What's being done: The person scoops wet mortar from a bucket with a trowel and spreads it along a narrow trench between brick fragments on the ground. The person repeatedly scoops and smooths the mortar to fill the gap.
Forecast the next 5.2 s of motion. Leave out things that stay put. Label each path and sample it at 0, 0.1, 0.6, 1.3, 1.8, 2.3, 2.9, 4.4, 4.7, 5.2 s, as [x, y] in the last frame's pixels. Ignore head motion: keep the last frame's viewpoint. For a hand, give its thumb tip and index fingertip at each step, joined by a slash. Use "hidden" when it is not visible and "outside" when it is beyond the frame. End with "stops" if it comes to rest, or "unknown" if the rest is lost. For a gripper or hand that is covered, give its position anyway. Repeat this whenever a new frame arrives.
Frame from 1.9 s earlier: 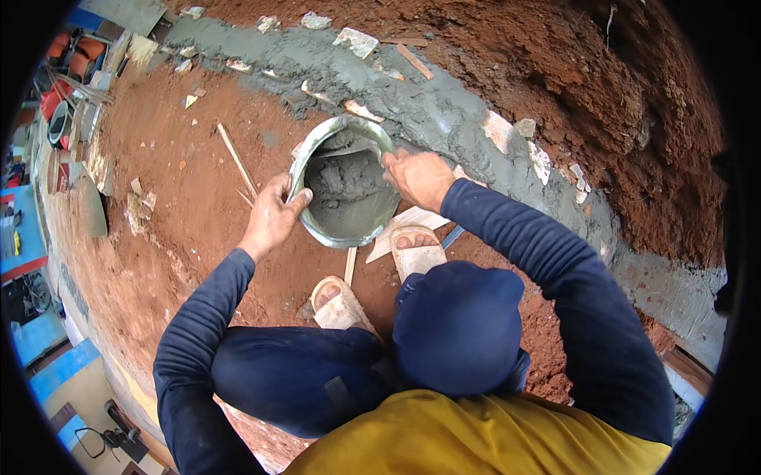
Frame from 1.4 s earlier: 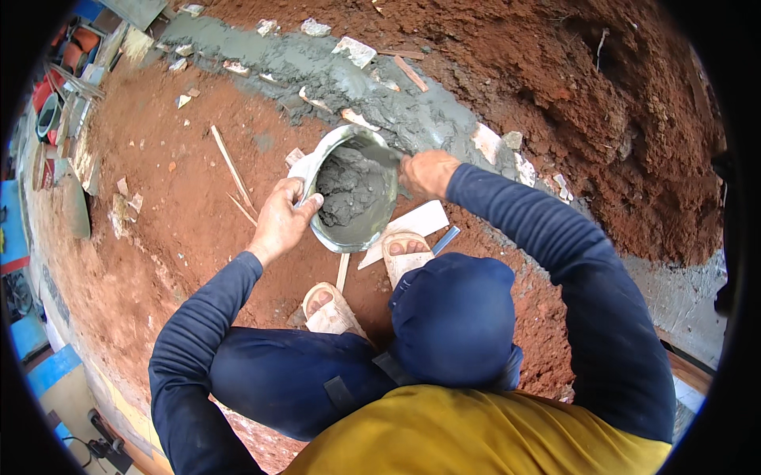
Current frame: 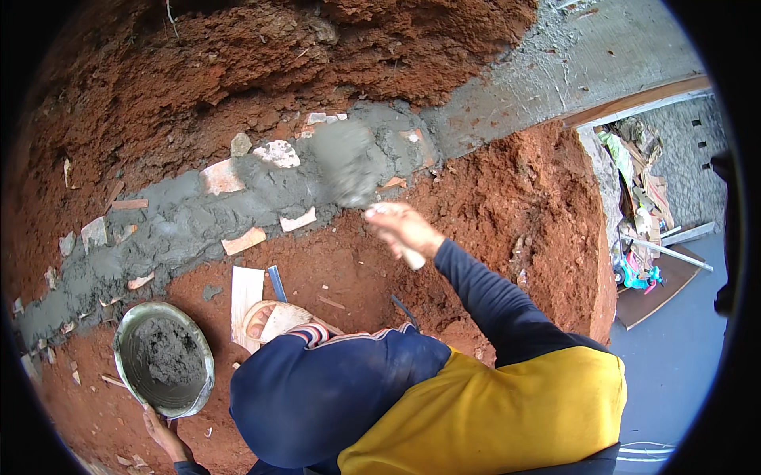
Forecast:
metal trowel with pale handle: [360, 194] [411, 164] [441, 153] [433, 164] [412, 166] [274, 209] [189, 298] [225, 235] [147, 256] [153, 324]
green mortar bucket: [164, 360] [165, 361] [163, 362] [164, 362] [164, 360] [171, 348] [183, 350] [170, 361] [169, 363] [179, 346]
left hand: [145, 406]/[146, 401] [145, 407]/[147, 401] [145, 410]/[146, 404] [147, 408]/[150, 404] [148, 407]/[152, 403] [158, 388]/[164, 389] [176, 375]/[179, 391] [158, 406]/[168, 407] [159, 407]/[167, 405] [170, 371]/[164, 365]
right hand: [372, 214]/[376, 227] [413, 180]/[410, 195] [445, 163]/[445, 179] [434, 170]/[430, 188] [418, 172]/[417, 191] [304, 237]/[317, 230] [217, 302]/[218, 279] [235, 240]/[237, 258] [165, 256]/[166, 275] [183, 317]/[170, 304]

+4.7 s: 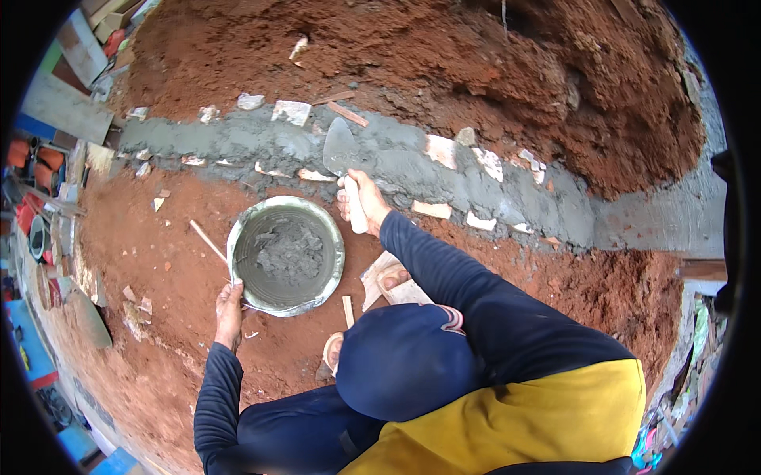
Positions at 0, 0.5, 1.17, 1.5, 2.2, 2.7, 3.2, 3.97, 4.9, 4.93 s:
metal trowel with pale handle: [344, 162] [311, 214] [322, 219] [348, 217] [335, 270] [495, 190] [496, 219] [421, 197] [335, 216] [330, 202]
green mortar bucket: [285, 255] [319, 248] [326, 251] [326, 247] [310, 244] [296, 247] [291, 249] [291, 249] [321, 241] [322, 240]
left hand: [239, 280]/[248, 285] [290, 261]/[284, 253] [302, 261]/[295, 250] [300, 265]/[292, 265] [260, 262]/[262, 275] [242, 265]/[246, 278] [245, 272]/[248, 279] [248, 274]/[250, 276] [290, 240]/[284, 236] [292, 238]/[286, 238]
right hand: [360, 173]/[349, 188] [350, 227]/[343, 211] [357, 233]/[349, 222] [382, 224]/[383, 214] [359, 281]/[368, 295] [490, 225]/[497, 221] [497, 224]/[487, 238] [447, 223]/[452, 214] [382, 231]/[373, 220] [380, 223]/[371, 212]

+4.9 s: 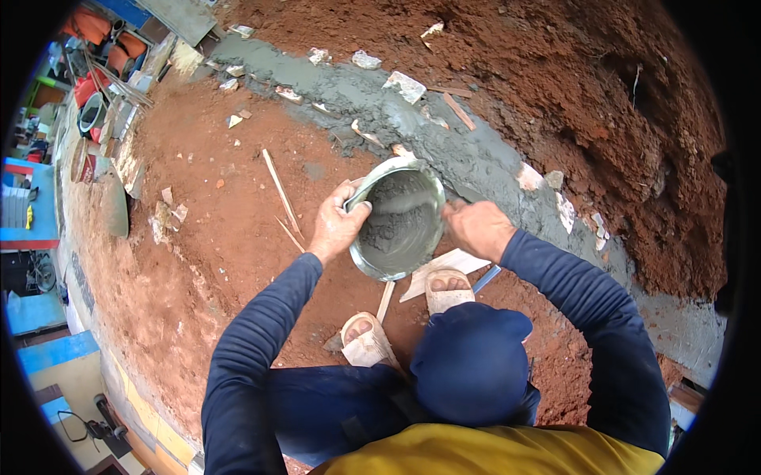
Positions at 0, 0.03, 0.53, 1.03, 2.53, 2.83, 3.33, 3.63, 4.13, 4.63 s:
metal trowel with pale handle: [416, 201] [417, 186] [433, 208] [397, 254] [608, 309] [589, 285] [600, 262] [581, 266] [588, 293] [587, 289]
green mortar bucket: [396, 218] [398, 218] [407, 221] [400, 221] [361, 206] [364, 204] [363, 205] [363, 205] [359, 201] [355, 201]
left hand: [367, 206]/[361, 200] [370, 205]/[363, 203] [384, 202]/[381, 201] [374, 198]/[373, 181] [304, 172]/[304, 178] [313, 168]/[311, 175] [310, 171]/[312, 174] stops
right hand: [455, 233]/[449, 219] [456, 225]/[451, 211] [448, 225]/[460, 222] [409, 272]/[408, 285] [605, 318]/[594, 324] [588, 299]/[574, 306] [594, 280]/[591, 287] [584, 299]/[590, 289] [586, 301]/[573, 306] [583, 297]/[569, 307]

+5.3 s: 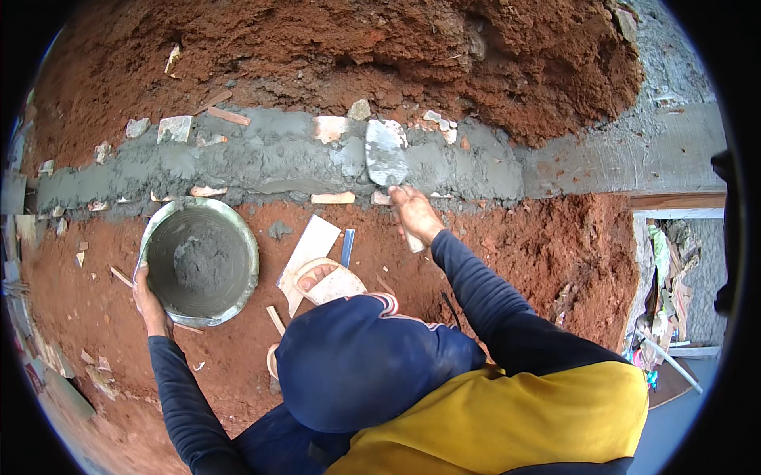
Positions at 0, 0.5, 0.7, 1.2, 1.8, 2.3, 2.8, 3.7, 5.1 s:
metal trowel with pale handle: [389, 169] [354, 169] [389, 175] [216, 216] [222, 239] [261, 273] [239, 228] [274, 171] [293, 173]
green mortar bucket: [197, 261] [199, 260] [200, 261] [213, 256] [220, 269] [236, 266] [237, 267] [147, 326] [139, 349]
left hand: [141, 266]/[149, 257] [143, 265]/[151, 257] [146, 267]/[152, 259] [168, 257]/[170, 242] [177, 254]/[176, 241] [196, 252]/[193, 241] [210, 242]/[209, 229] [106, 350]/[101, 335] [107, 399]/[102, 384]
right hand: [386, 187]/[388, 202] [375, 190]/[378, 201] [385, 187]/[380, 205] [270, 222]/[268, 205] [260, 240]/[260, 229] [282, 273]/[287, 263] [279, 240]/[270, 222] [298, 194]/[311, 177] [302, 184]/[296, 203]

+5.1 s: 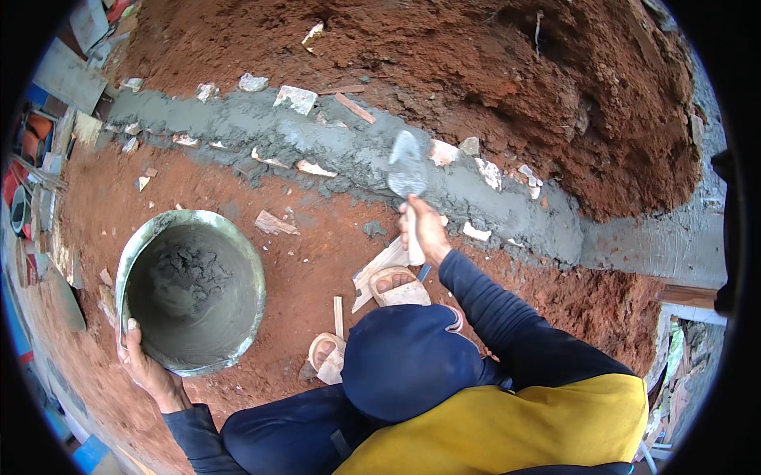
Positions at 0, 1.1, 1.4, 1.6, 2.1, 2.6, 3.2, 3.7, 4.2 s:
metal trowel with pale handle: [408, 182] [255, 253] [286, 306] [348, 262] [569, 259] [565, 259] [557, 243] [571, 258] [557, 254]
green mortar bucket: [191, 292] [209, 294] [225, 266] [234, 262] [230, 277] [237, 277] [242, 280] [234, 285] [240, 282]
left hand: [130, 328]/[130, 311] [166, 307]/[146, 272] [148, 285]/[150, 266] [164, 282]/[161, 256] [163, 295]/[160, 269] [175, 290]/[166, 265] [175, 294]/[167, 273] [173, 301]/[164, 281] [180, 296]/[171, 274]
right hand: [413, 195]/[401, 209] [279, 264]/[286, 247] [306, 321]/[320, 330] [378, 292]/[374, 305] [554, 278]/[562, 283] [562, 264]/[553, 272] [562, 255]/[552, 264] [571, 268]/[561, 274] [558, 264]/[545, 271]

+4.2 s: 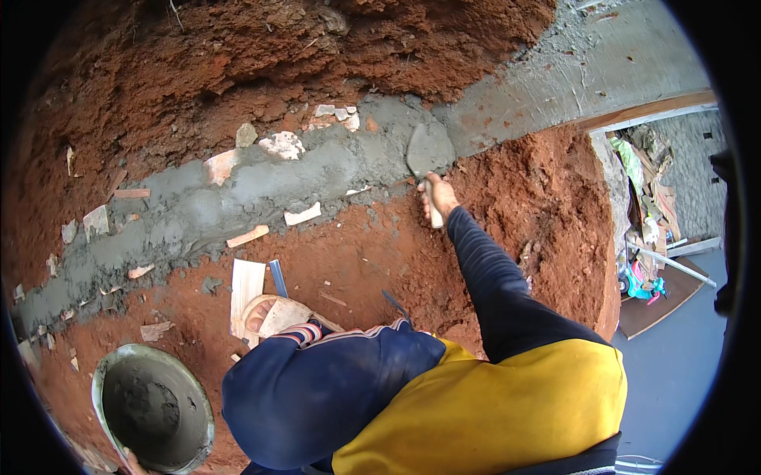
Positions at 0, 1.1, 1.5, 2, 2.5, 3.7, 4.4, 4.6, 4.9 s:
metal trowel with pale handle: [422, 165] [359, 197] [390, 193] [381, 167] [392, 159] [99, 370] [163, 402] [170, 410] [200, 310]
green mortar bucket: [152, 408] [156, 410] [155, 416] [158, 418] [157, 422] [130, 413] [133, 426] [137, 404] [144, 403]
left hand: [128, 448]/[119, 433] [132, 451]/[123, 441] [136, 458]/[126, 449] [140, 468]/[134, 455] [139, 466]/[128, 455] [119, 446]/[103, 429] [121, 449]/[101, 433] [125, 450]/[116, 437] [124, 455]/[115, 441]
right hand: [430, 174]/[421, 189] [353, 198]/[336, 203] [394, 200]/[379, 218] [390, 178]/[402, 182] [403, 177]/[414, 180] [131, 348]/[115, 342] [170, 404]/[197, 389] [182, 404]/[207, 406] [247, 320]/[256, 331]

